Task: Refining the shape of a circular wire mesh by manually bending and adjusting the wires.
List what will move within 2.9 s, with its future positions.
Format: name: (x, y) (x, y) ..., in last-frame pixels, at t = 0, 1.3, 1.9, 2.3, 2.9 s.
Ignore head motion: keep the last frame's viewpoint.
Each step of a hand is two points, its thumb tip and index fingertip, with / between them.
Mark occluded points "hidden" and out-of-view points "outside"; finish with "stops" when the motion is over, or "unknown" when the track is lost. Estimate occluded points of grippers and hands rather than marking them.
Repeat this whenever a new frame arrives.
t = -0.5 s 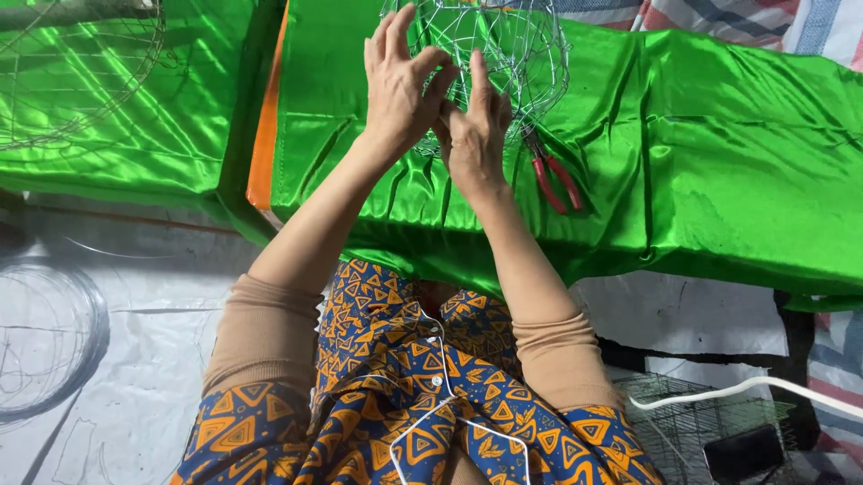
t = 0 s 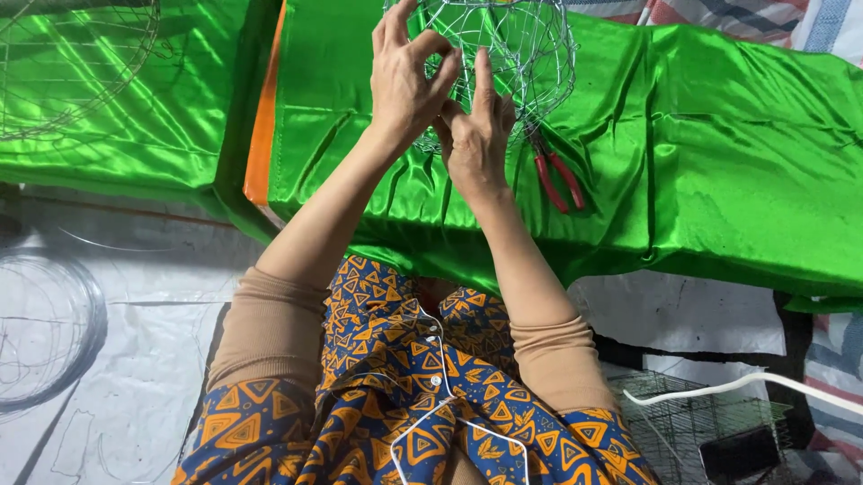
round silver wire mesh basket: (485, 62) (471, 58) (463, 53) stops
left hand: (458, 51)/(447, 53) (430, 20)/(438, 8) (448, 36)/(447, 23) (451, 43)/(452, 30) (448, 48)/(468, 28)
right hand: (430, 106)/(438, 91) (429, 107)/(456, 85) (461, 37)/(487, 31) (482, 38)/(485, 42) (492, 38)/(516, 24)

